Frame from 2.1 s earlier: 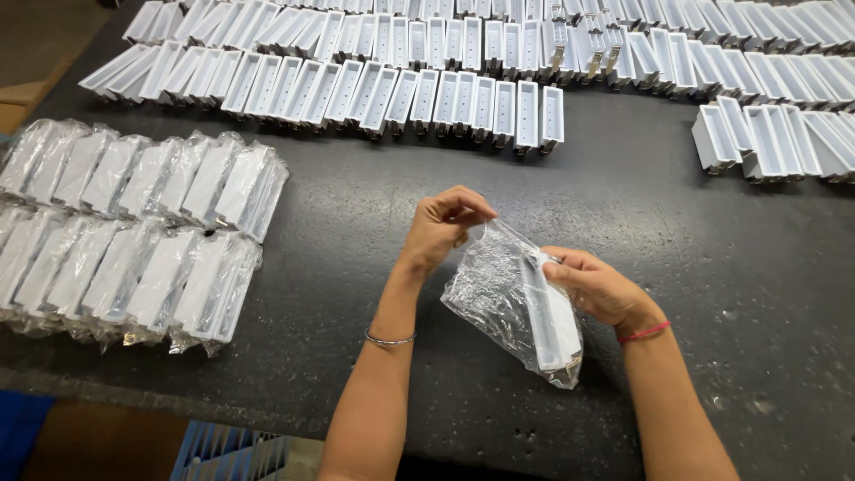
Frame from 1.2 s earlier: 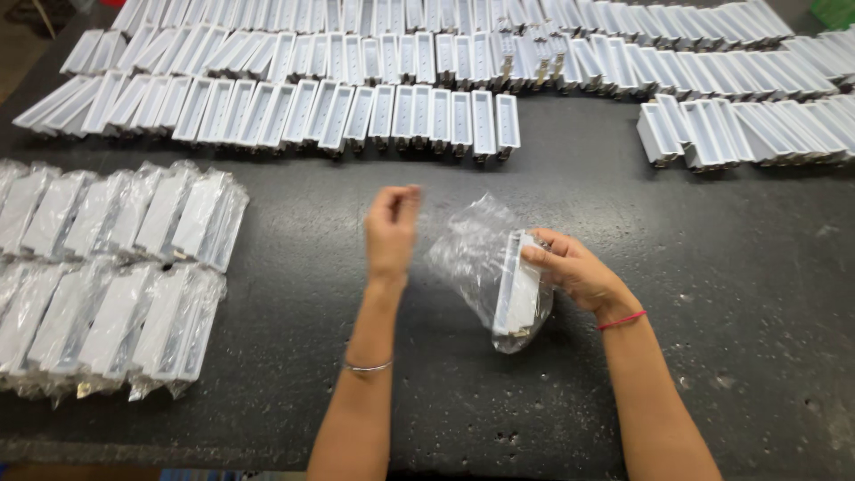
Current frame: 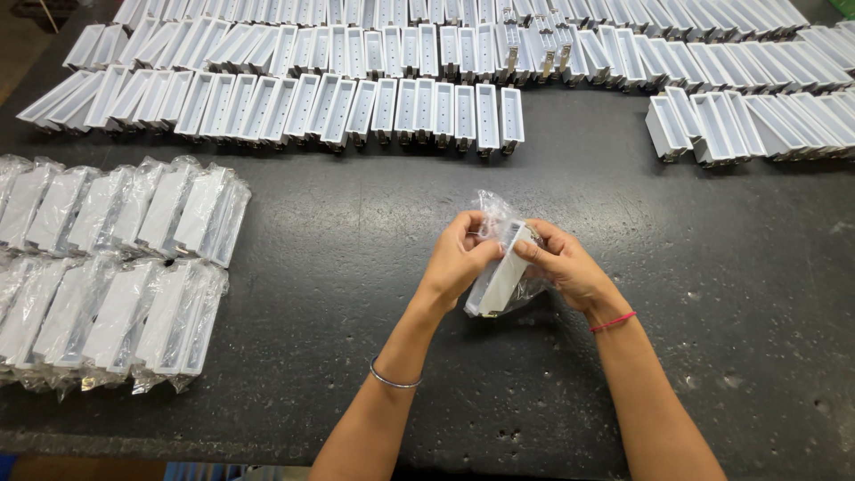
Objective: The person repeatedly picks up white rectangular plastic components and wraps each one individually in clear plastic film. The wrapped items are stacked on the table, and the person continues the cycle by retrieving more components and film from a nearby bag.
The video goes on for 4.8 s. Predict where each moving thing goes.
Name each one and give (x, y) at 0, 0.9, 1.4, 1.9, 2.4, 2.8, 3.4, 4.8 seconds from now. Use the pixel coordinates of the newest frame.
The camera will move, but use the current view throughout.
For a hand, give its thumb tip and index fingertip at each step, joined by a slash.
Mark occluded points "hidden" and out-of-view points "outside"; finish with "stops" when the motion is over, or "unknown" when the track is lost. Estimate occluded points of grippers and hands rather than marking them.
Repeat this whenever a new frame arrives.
white rectangular plastic component: (500, 271) (488, 282) (486, 258) (484, 261) (492, 264) (492, 256) (495, 260) (502, 261)
left hand: (495, 245)/(493, 220) (504, 250)/(495, 218) (498, 250)/(481, 221) (494, 247)/(478, 220) (498, 255)/(483, 226) (496, 253)/(484, 222) (494, 252)/(512, 231) (499, 254)/(506, 230)
right hand: (522, 243)/(511, 229) (509, 264)/(496, 243) (522, 253)/(521, 213) (567, 222)/(558, 210) (522, 247)/(511, 231) (518, 240)/(509, 228) stops

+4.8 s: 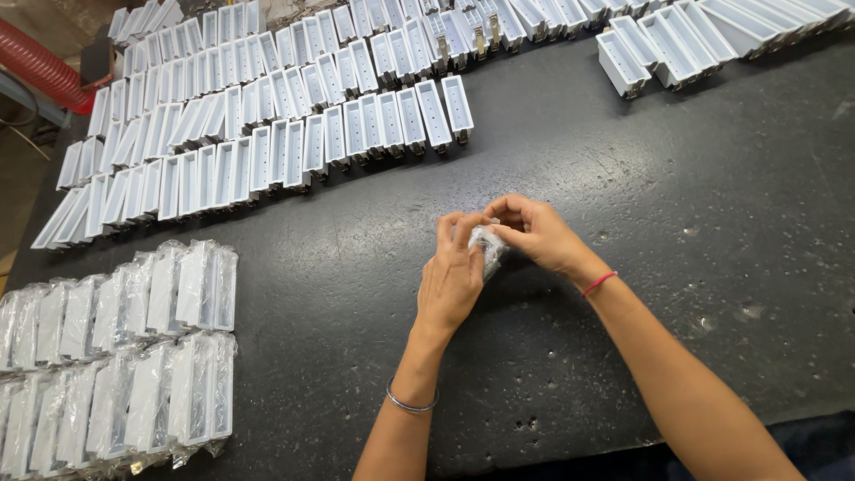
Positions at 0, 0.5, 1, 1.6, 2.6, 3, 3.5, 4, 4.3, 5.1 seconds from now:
white rectangular plastic component: (486, 251) (475, 251) (487, 252) (488, 249) (484, 246) (482, 250) (483, 253) (497, 242) (500, 227) (296, 290)
clear plastic film: (488, 246) (478, 244) (489, 246) (491, 244) (486, 241) (486, 244) (485, 247) (497, 239) (499, 225) (297, 285)
left hand: (478, 246)/(478, 220) (466, 239)/(465, 220) (481, 247)/(483, 226) (483, 246)/(483, 227) (484, 248)/(469, 238) (478, 244)/(461, 229) (481, 245)/(463, 228) (493, 243)/(474, 219) (494, 232)/(478, 208) (318, 309)/(311, 275)
right hand: (491, 228)/(484, 218) (499, 236)/(479, 216) (504, 236)/(488, 219) (497, 229)/(488, 220) (500, 231)/(489, 222) (509, 228)/(486, 220) (501, 235)/(485, 217) (513, 227)/(502, 215) (513, 211)/(504, 200) (515, 211)/(506, 201)

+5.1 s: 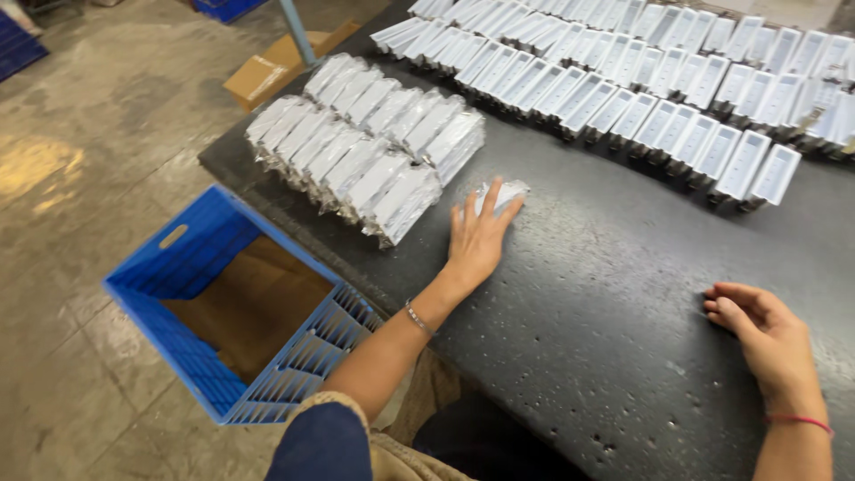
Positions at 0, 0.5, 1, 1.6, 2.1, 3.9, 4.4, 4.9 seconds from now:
white rectangular plastic component: (497, 200) (483, 160) (472, 166) (478, 163) (478, 154) hidden hidden hidden
clear plastic film: (501, 198) (487, 157) (474, 164) (481, 159) (481, 152) hidden hidden hidden
left hand: (497, 226)/(517, 201) (489, 177)/(499, 150) (517, 179)/(506, 141) (491, 185)/(489, 151) (487, 178)/(492, 150) unknown
right hand: (725, 302)/(721, 288) (723, 302)/(718, 287) (720, 299)/(715, 284) (721, 300)/(716, 285) (717, 299)/(712, 286) outside outside outside

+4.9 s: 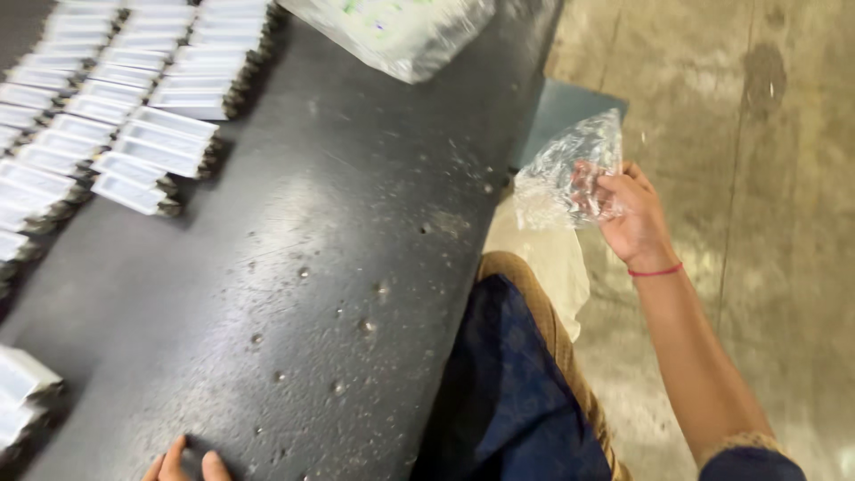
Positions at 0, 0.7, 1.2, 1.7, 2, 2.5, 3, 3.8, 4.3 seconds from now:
clear plastic film: (572, 174) (162, 392) (159, 399) (169, 406) (114, 475) outside (163, 453) outside outside
right hand: (602, 180)/(605, 175) (158, 364)/(156, 355) (177, 328)/(194, 315) (183, 340)/(204, 333) (123, 362)/(135, 354) (157, 471)/(117, 462) outside/(81, 458) outside/(128, 463) (91, 373)/(70, 362)

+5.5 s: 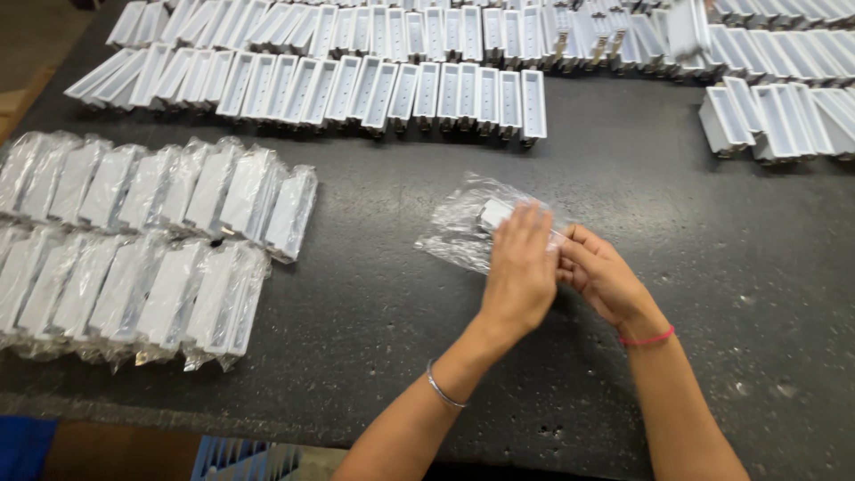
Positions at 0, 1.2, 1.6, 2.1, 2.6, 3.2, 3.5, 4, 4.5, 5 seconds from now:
white rectangular plastic component: (505, 218) (486, 228) (504, 317) (500, 301) (507, 286) (519, 278) (512, 288) (510, 290) (520, 289) (520, 278)
clear plastic film: (474, 224) (488, 228) (519, 303) (512, 289) (493, 262) (521, 257) (515, 266) (519, 272) (531, 271) (534, 261)
left hand: (551, 246)/(544, 211) (568, 246)/(566, 212) (523, 291)/(499, 231) (522, 262)/(514, 254) (465, 188)/(451, 182) (523, 249)/(518, 240) (519, 233)/(507, 227) (527, 253)/(515, 238) (538, 258)/(530, 233) (538, 258)/(529, 224)
right hand: (563, 243)/(549, 238) (511, 267)/(514, 257) (553, 328)/(540, 312) (565, 246)/(558, 229) (537, 268)/(523, 257) (549, 260)/(535, 249) (540, 272)/(526, 260) (538, 273)/(526, 260) (544, 271)/(532, 250) (548, 274)/(540, 239)

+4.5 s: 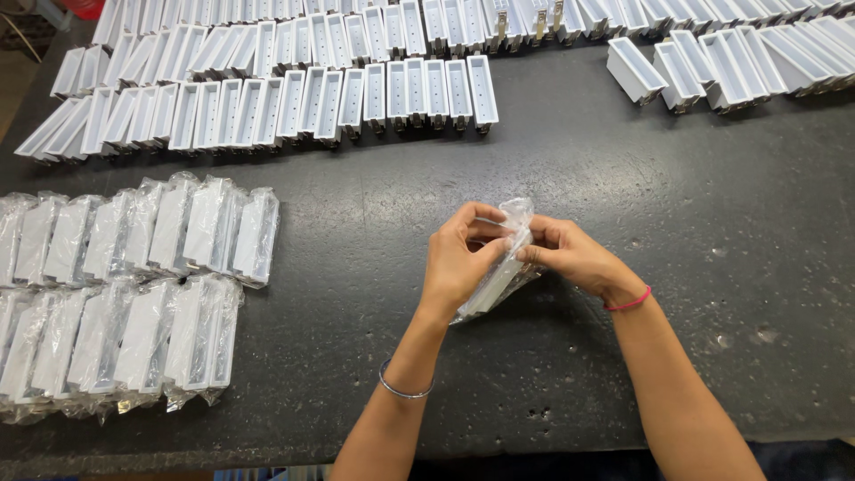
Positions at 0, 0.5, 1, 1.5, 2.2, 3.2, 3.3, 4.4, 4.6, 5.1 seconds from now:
white rectangular plastic component: (496, 275) (494, 265) (510, 248) (503, 246) (501, 242) (508, 244) (515, 248) (512, 249) stops
clear plastic film: (504, 257) (505, 246) (524, 238) (511, 233) (512, 228) (514, 234) (522, 238) (516, 245) stops
left hand: (507, 242)/(496, 219) (508, 242)/(496, 209) (511, 250)/(504, 213) (506, 239)/(490, 216) (500, 245)/(494, 216) (504, 245)/(519, 225) (509, 251)/(526, 232) (506, 255)/(517, 217) (504, 251)/(511, 218) (502, 248)/(507, 220)
right hand: (517, 254)/(504, 235) (519, 257)/(508, 223) (553, 205)/(545, 208) (546, 214)/(533, 205) (525, 220)/(509, 216) (541, 201)/(511, 219) (544, 199)/(511, 220) (523, 230)/(513, 222) (520, 226)/(514, 223) (527, 240)/(509, 226)

